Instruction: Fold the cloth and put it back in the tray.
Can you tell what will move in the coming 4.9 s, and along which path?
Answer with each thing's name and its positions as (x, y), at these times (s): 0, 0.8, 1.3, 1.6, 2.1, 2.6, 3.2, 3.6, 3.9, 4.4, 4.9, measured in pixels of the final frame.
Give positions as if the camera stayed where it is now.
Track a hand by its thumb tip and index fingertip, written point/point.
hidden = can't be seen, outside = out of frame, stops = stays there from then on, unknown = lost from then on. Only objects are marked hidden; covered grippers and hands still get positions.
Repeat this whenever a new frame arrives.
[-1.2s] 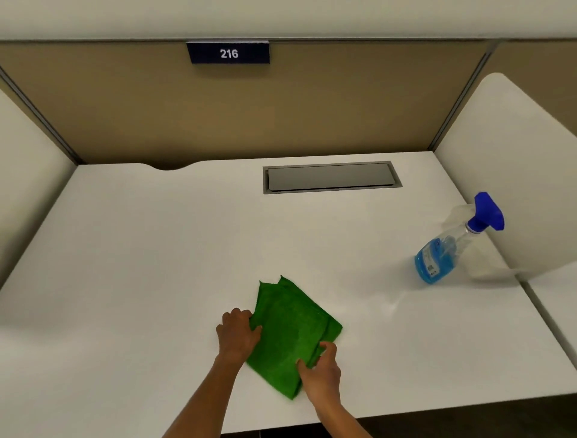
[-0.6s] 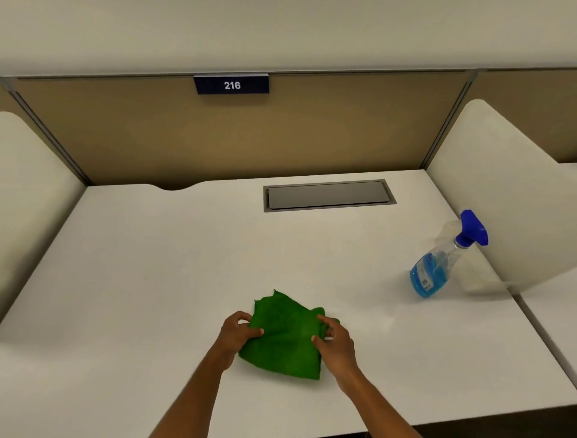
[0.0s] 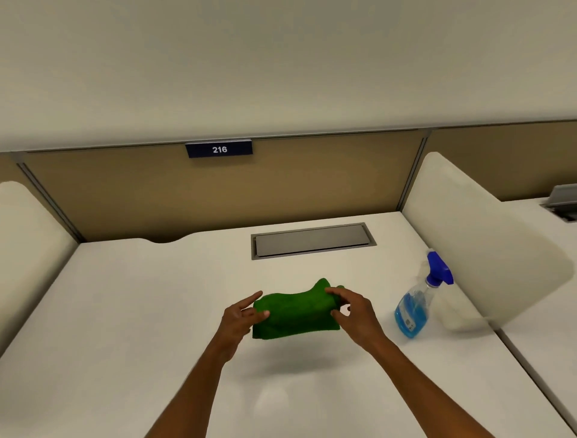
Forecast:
green cloth: (298, 312) (348, 250) (391, 225) (395, 226) (423, 223) (468, 233) (480, 230) (488, 257) (478, 286) (461, 298) (453, 301)
left hand: (269, 315)/(264, 293) (305, 242)/(302, 238) (338, 218)/(330, 226) (349, 223)/(347, 224) (392, 221)/(386, 226) (428, 211)/(441, 220) (456, 227)/(444, 213) (447, 230)/(436, 226) (420, 243)/(413, 244) (406, 256)/(400, 256) (402, 261)/(397, 259)
right hand: (333, 315)/(327, 291) (379, 243)/(381, 235) (418, 195)/(409, 198) (428, 203)/(397, 211) (415, 233)/(410, 216) (471, 236)/(466, 228) (481, 227)/(474, 222) (484, 257)/(494, 246) (473, 283)/(475, 272) (462, 294)/(464, 286) (457, 295)/(458, 290)

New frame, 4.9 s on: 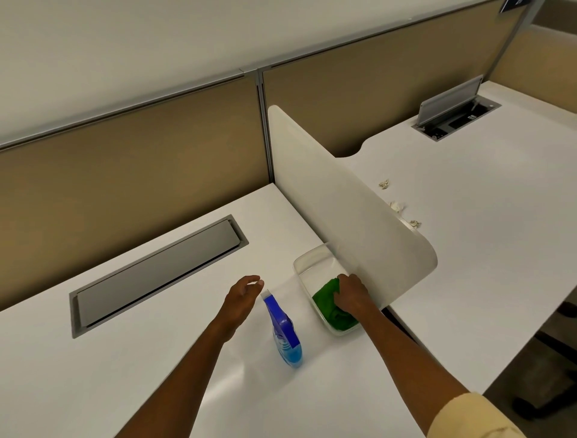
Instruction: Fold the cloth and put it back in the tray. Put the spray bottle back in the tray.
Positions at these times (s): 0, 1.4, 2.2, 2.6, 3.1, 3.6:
green cloth: (333, 305) (345, 308) stops
blue spray bottle: (287, 335) (286, 331) (292, 279) (324, 236) (322, 250) (321, 256)
left hand: (260, 286)/(258, 278) (262, 336)/(237, 299) (270, 330)/(246, 295) (295, 310)/(278, 283) (321, 299)/(298, 280) (327, 299)/(306, 276)
right hand: (337, 290)/(339, 280) (283, 347)/(280, 309) (289, 279)/(296, 253) (317, 228)/(334, 208) (313, 239)/(333, 227) (310, 245)/(332, 232)

